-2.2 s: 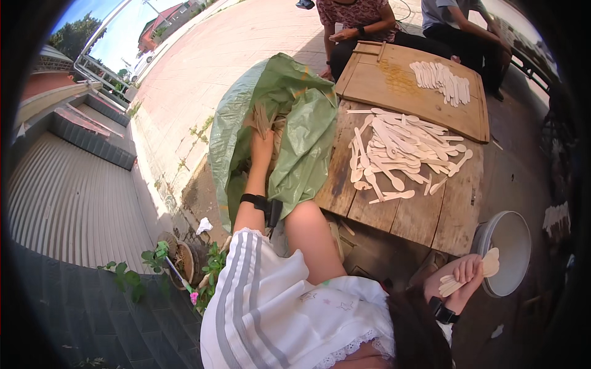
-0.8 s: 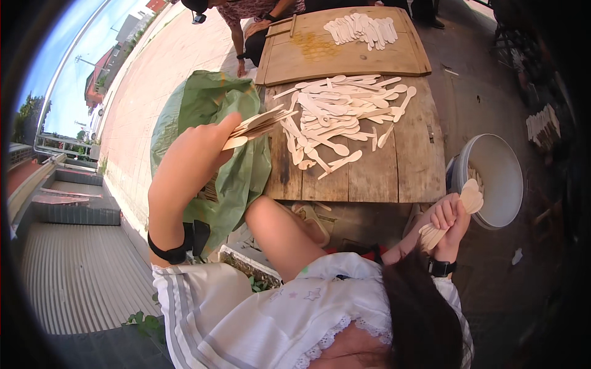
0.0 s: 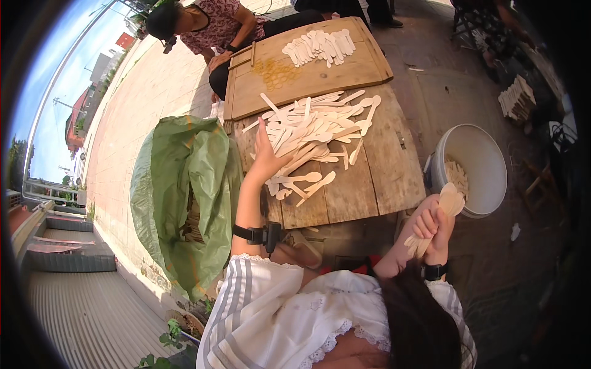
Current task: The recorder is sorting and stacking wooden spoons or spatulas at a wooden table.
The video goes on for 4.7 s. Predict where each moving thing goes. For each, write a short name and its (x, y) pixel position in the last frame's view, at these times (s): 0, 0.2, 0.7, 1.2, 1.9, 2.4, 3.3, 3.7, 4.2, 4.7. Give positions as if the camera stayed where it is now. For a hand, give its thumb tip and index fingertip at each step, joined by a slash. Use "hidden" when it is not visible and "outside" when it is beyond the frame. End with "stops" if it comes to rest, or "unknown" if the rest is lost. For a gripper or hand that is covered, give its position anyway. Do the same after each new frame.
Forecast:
handful of wooden spoons: (294, 148) (281, 151) (281, 151) hidden hidden hidden hidden hidden hidden hidden
handful of wooden spoons: hidden hidden hidden hidden hidden (198, 210) (177, 172) (248, 147) (304, 120) (301, 125)
left hand: (289, 154)/(261, 118) (186, 196)/(181, 188) (196, 216)/(183, 220) (204, 215)/(183, 223) (204, 218)/(200, 219) (202, 214)/(192, 214) (174, 195)/(180, 176) (256, 162)/(284, 146) (322, 145)/(333, 130) (258, 174)/(258, 151)
right hand: (442, 208)/(439, 220) (441, 203)/(439, 217) (435, 195)/(435, 209) (439, 196)/(438, 211) (441, 199)/(440, 213) unknown

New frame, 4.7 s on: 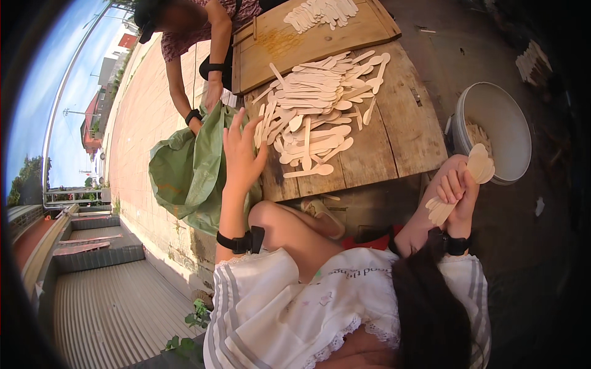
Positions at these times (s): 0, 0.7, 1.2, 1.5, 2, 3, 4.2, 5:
stack of wooden spoons: (462, 183) (456, 180) (458, 179) (457, 178) (455, 179) (457, 180) (452, 177) (427, 237)
small handful of wooden spoons: hidden hidden hidden hidden hidden (132, 164) (323, 104) hidden
left hand: (263, 143)/(260, 119) (220, 190)/(224, 194) (213, 183)/(225, 187) (220, 172)/(228, 174) (194, 182)/(206, 184) (120, 170)/(123, 170) (319, 129)/(335, 108) (369, 292)/(382, 198)
right hand: (467, 168)/(465, 186) (458, 165)/(458, 180) (459, 161)/(460, 179) (460, 161)/(461, 180) (455, 162)/(457, 180) (457, 165)/(458, 180) (449, 163)/(450, 178) (379, 243)/(385, 241)

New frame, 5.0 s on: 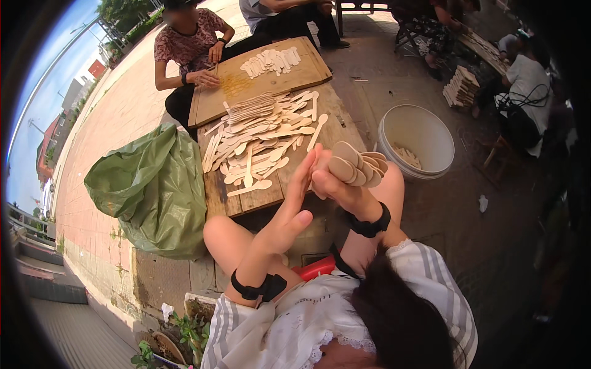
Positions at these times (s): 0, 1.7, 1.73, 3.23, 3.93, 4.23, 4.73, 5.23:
stack of wooden spoons: (351, 169) (342, 126) (343, 126) (335, 128) (326, 129) (331, 129) stops
wooden spoon: hidden hidden hidden (292, 136) (311, 134) (319, 127) (323, 128) hidden
wooden spoon: hidden hidden hidden hidden hidden (293, 134) (293, 136) (299, 120)
left hand: (311, 214)/(311, 153) (315, 145)/(309, 146) (313, 145)/(308, 146) (281, 137)/(279, 133) (314, 142)/(313, 145) (289, 137)/(292, 138) (285, 151)/(278, 146) (280, 138)/(279, 138)
right hand: (312, 177)/(318, 182) (333, 111)/(339, 121) (333, 111)/(339, 121) (330, 109)/(331, 119) (312, 117)/(309, 120) (317, 116)/(317, 122) (318, 116)/(322, 124) (318, 118)/(321, 125)

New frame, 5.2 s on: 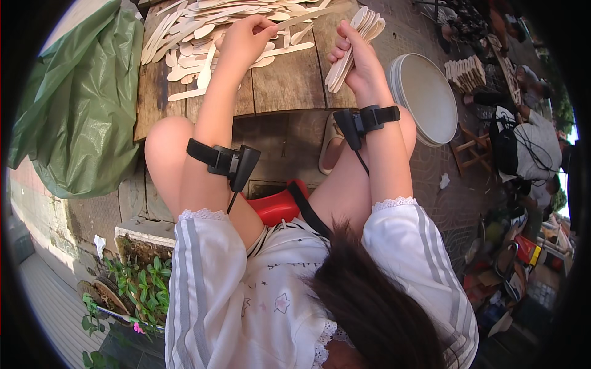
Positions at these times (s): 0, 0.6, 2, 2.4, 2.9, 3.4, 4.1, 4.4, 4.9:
stack of wooden spoons: (355, 48) (369, 47) (346, 43) (346, 42) (330, 36) (349, 48) (366, 46) (357, 47) (351, 47)
wooden spoon: hidden (258, 47) (340, 52) (339, 52) hidden hidden hidden hidden hidden
wooden spoon: hidden hidden (258, 46) (259, 44) (286, 39) (334, 41) (356, 38) (346, 39) (339, 42)
wooden spoon: hidden hidden hidden hidden (279, 56) (256, 42) hidden hidden hidden
wooden spoon: hidden hidden hidden hidden (250, 92) (250, 92) (250, 92) (250, 92) (243, 103)
left hand: (271, 30)/(269, 31) (273, 50)/(269, 41) (239, 65)/(243, 53) (253, 55)/(254, 48) (292, 20)/(290, 25) (271, 1)/(262, 3) (281, 42)/(279, 18) (227, 106)/(246, 88) (240, 103)/(240, 95)
right hand: (346, 23)/(344, 34) (368, 23)/(363, 32) (328, 27)/(324, 36) (328, 29)/(327, 39) (298, 36)/(300, 34) (336, 28)/(334, 34) (367, 24)/(355, 20) (356, 25)/(347, 27) (344, 26)/(337, 30)

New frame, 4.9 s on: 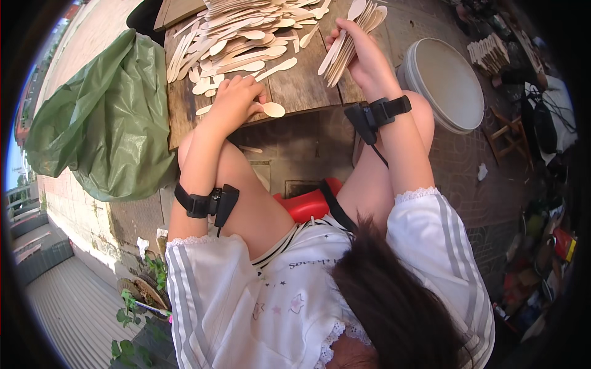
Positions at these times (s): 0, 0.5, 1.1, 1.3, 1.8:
stack of wooden spoons: (353, 41) (261, 90) (228, 190) (230, 202) (271, 157)
wooden spoon: (341, 38) (223, 88) (203, 204) (218, 218) (225, 173)
wooden spoon: (262, 108) (137, 71) (83, 108) (94, 75) (196, 29)
left hand: (261, 108)/(260, 101) (138, 61)/(148, 61) (69, 97)/(75, 98) (106, 69)/(100, 76) (202, 18)/(205, 7)
right hand: (341, 21)/(336, 26) (242, 121)/(235, 108) (233, 228)/(212, 205) (232, 242)/(213, 228) (269, 199)/(232, 167)

